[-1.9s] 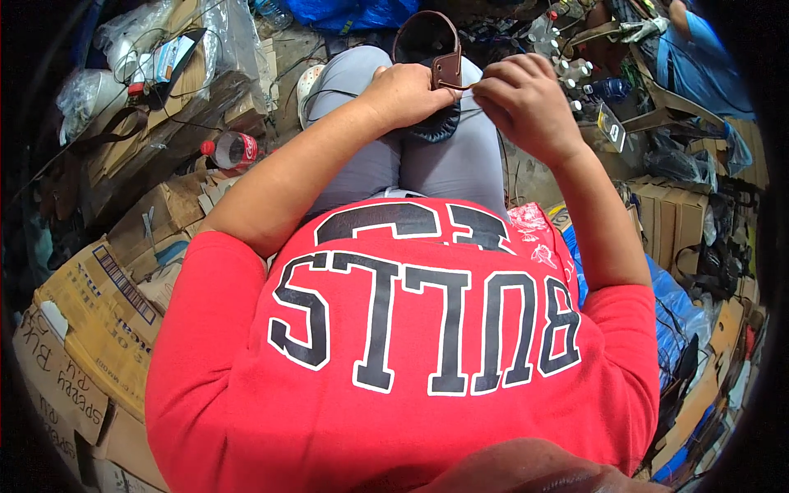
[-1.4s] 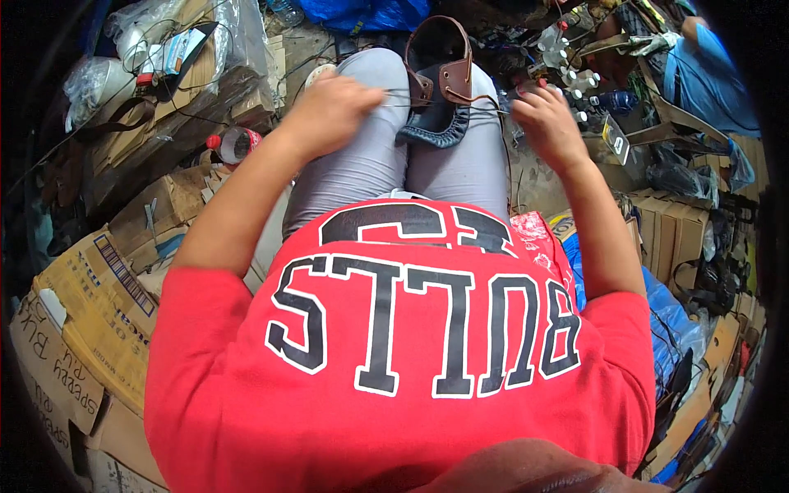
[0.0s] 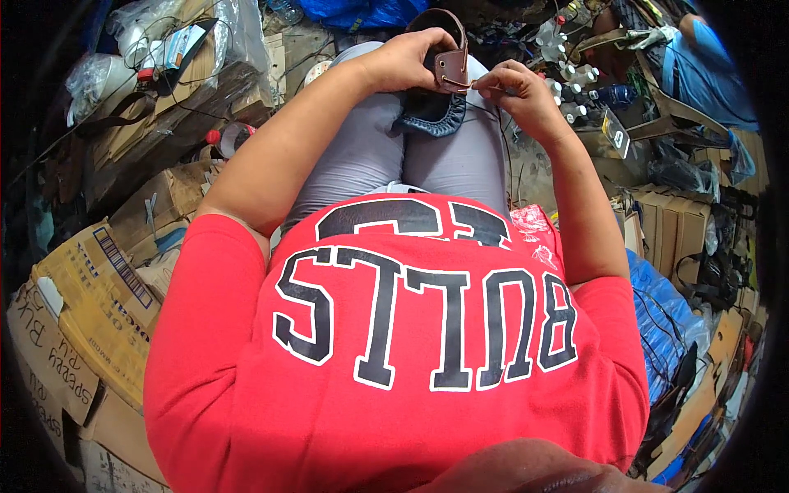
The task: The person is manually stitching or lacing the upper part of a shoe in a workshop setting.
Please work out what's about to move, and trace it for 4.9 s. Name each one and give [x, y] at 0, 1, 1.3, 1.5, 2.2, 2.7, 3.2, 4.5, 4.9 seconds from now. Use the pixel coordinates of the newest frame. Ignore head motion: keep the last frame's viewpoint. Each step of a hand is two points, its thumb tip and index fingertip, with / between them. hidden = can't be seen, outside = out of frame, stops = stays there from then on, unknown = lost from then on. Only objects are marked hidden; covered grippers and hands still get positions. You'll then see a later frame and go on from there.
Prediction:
black stitching thread: [504, 133] [490, 121] [486, 117] [483, 114] [382, 73] [477, 99] [482, 113] [484, 126] [512, 154]
left hand: [445, 88]/[454, 58] [436, 97]/[446, 89] [437, 82]/[450, 61] [408, 110]/[406, 88] [320, 12]/[321, 41] [453, 83]/[445, 40] [461, 97]/[451, 83] [442, 92]/[449, 78] [469, 96]/[479, 89]
right hand: [486, 93]/[478, 85] [478, 110]/[466, 108] [467, 100]/[462, 97] [524, 109]/[511, 102] [520, 143]/[524, 147] [490, 94]/[495, 86] [480, 127]/[500, 132] [499, 104]/[482, 97] [512, 110]/[496, 97]

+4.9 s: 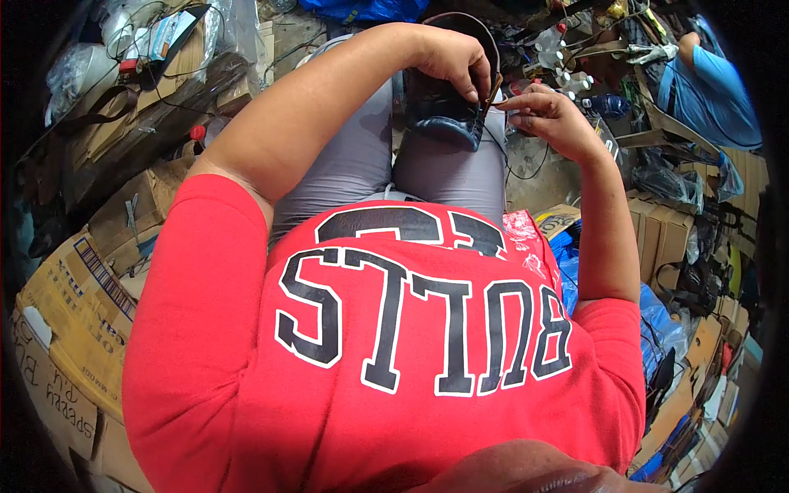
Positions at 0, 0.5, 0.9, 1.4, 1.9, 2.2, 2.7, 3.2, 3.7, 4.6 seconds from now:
brown and navy leather shoe upper: [452, 84] [453, 83] [455, 85] [436, 82] stops
black stitching thread: [510, 166] [511, 170] [512, 175] [493, 139] [487, 134] [496, 144] [497, 147] [497, 145] [492, 140] [501, 152]
metal sewing needle: hidden hidden hidden hidden [426, 114] [434, 108] [448, 100] [448, 101] [445, 102] hidden
left hand: [473, 105]/[483, 98] [473, 105]/[486, 100] [474, 106]/[488, 98] outside [404, 115]/[409, 108] [413, 111]/[418, 105] [422, 98]/[433, 95] [422, 99]/[434, 97] [417, 110]/[431, 104] [432, 112]/[433, 95]
right hand: [514, 122]/[500, 108] [511, 121]/[499, 112] [508, 122]/[498, 112] [477, 116]/[464, 93] [488, 121]/[481, 84] [484, 120]/[489, 88] [487, 107]/[487, 86] [488, 107]/[489, 88] [481, 114]/[479, 104] [473, 113]/[469, 100]

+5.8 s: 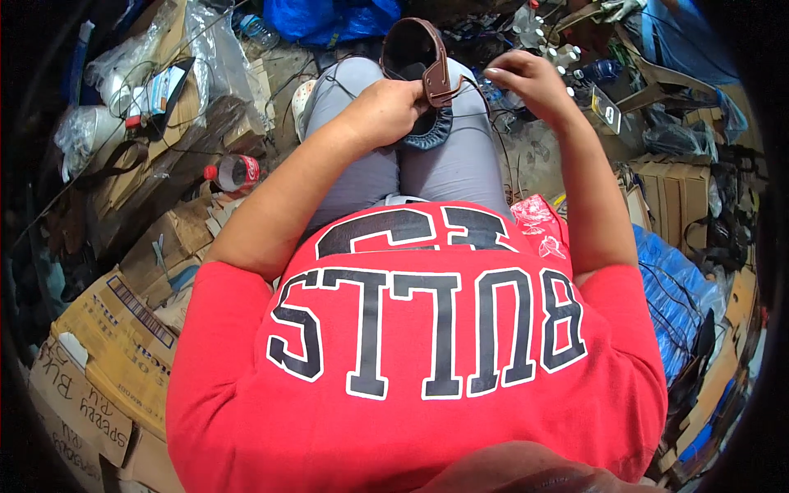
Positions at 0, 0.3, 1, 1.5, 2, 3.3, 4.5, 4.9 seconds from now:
black stitching thread: [477, 108] [468, 110] [372, 92] [370, 111] [378, 124] [486, 132] hidden [470, 110]
metal sewing needle: hidden hidden [343, 94] [393, 73] hidden [452, 95] hidden hidden
left hand: [428, 106]/[431, 101] [423, 105]/[426, 100] [323, 98]/[326, 90] [371, 74]/[370, 61] [357, 54]/[377, 74] [429, 101]/[430, 83] [419, 92]/[422, 62] [325, 61]/[317, 94]
right hand: [487, 79]/[487, 76] [480, 79]/[479, 73] [536, 75]/[531, 77] [406, 84]/[404, 76] [450, 90]/[431, 101] [469, 105]/[464, 95] [466, 102]/[462, 99] [552, 126]/[543, 122]

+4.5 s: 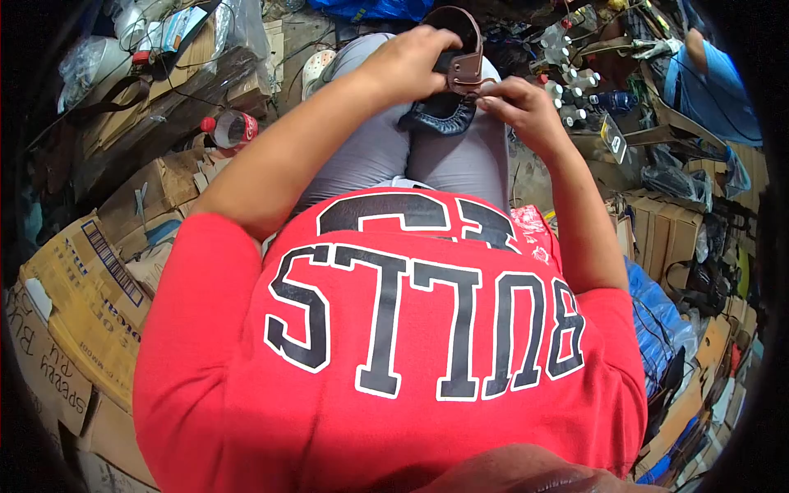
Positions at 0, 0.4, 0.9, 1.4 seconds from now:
black stitching thread: hidden [493, 108] [494, 116] [502, 153]
left hand: [444, 80]/[453, 52] [358, 27]/[342, 59] [301, 1]/[307, 23] [465, 96]/[458, 69]
right hand: [490, 100]/[485, 96] [566, 142]/[556, 136] [565, 156]/[551, 149] [475, 106]/[485, 106]

